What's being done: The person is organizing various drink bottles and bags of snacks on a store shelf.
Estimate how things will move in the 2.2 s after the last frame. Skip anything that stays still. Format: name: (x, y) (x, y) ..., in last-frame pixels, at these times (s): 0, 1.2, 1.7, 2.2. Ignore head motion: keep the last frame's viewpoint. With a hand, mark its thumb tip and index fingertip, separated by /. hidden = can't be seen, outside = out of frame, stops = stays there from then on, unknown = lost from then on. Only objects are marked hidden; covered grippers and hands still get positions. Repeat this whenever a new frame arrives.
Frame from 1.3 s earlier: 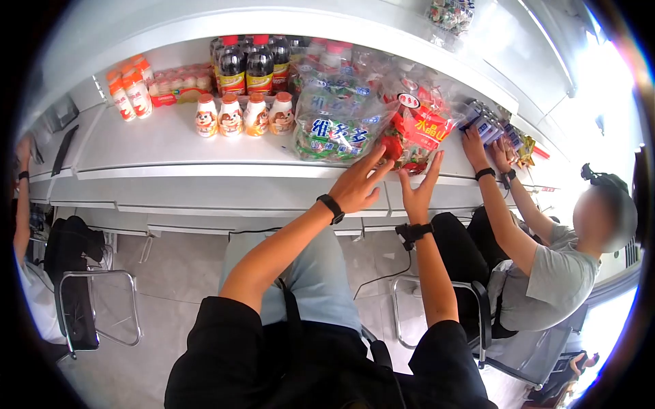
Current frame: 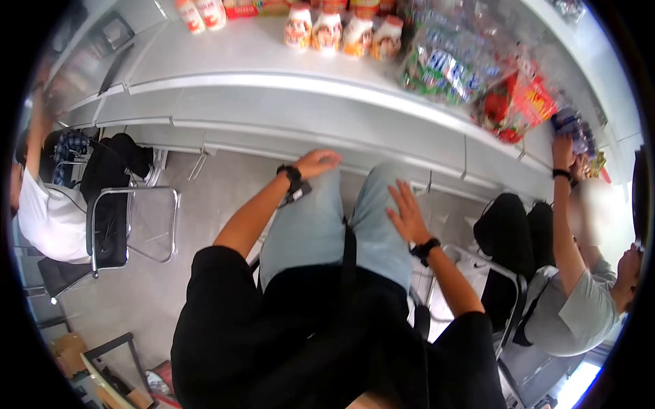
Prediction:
left hand: (335, 165)/(340, 161) (351, 161)/(356, 157) stops
right hand: (390, 210)/(393, 189) (383, 208)/(384, 186) (384, 208)/(385, 188) (377, 203)/(378, 185)

